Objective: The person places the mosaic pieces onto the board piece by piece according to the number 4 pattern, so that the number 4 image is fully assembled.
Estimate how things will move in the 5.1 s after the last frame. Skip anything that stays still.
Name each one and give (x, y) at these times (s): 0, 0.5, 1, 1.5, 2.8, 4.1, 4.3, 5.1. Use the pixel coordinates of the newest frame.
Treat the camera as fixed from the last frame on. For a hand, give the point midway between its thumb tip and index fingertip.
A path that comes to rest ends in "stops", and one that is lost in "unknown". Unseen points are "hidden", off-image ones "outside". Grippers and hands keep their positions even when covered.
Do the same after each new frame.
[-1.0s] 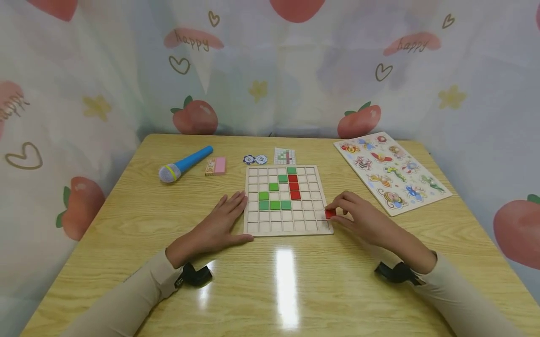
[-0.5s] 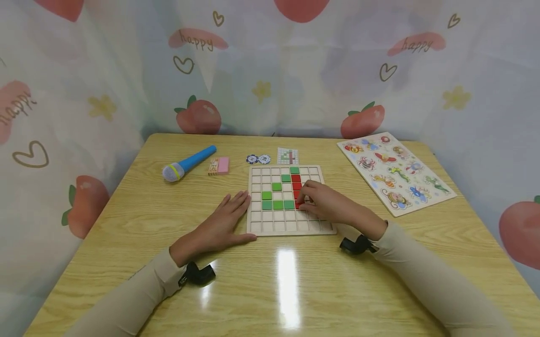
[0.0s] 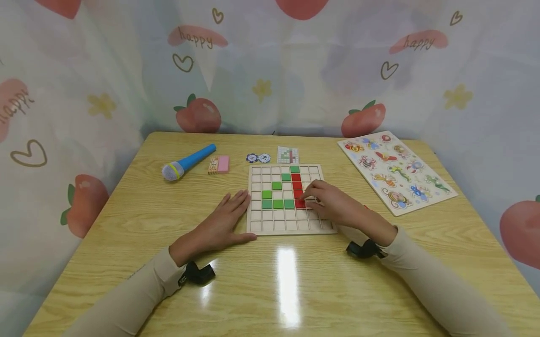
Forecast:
red square mosaic tile: hidden (384, 224) (385, 224) (324, 213) (301, 214) stops
red square mosaic tile: hidden (372, 220) (372, 220) (372, 220) (372, 220) (303, 224) stops
right hand: (309, 204) (386, 217) (386, 225) (328, 215) (383, 210) (309, 232) (309, 233) (372, 214)

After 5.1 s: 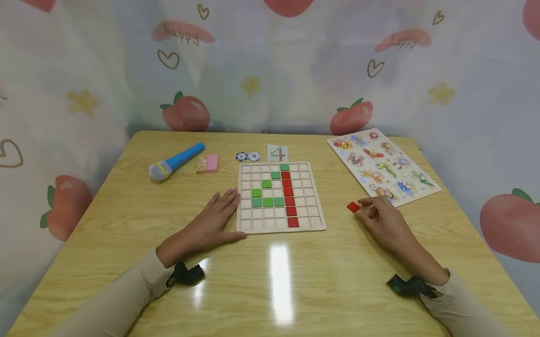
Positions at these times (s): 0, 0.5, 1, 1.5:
red square mosaic tile: (353, 207) (350, 206) (306, 199) (299, 200)
right hand: (360, 210) (353, 208) (311, 204) (305, 208)

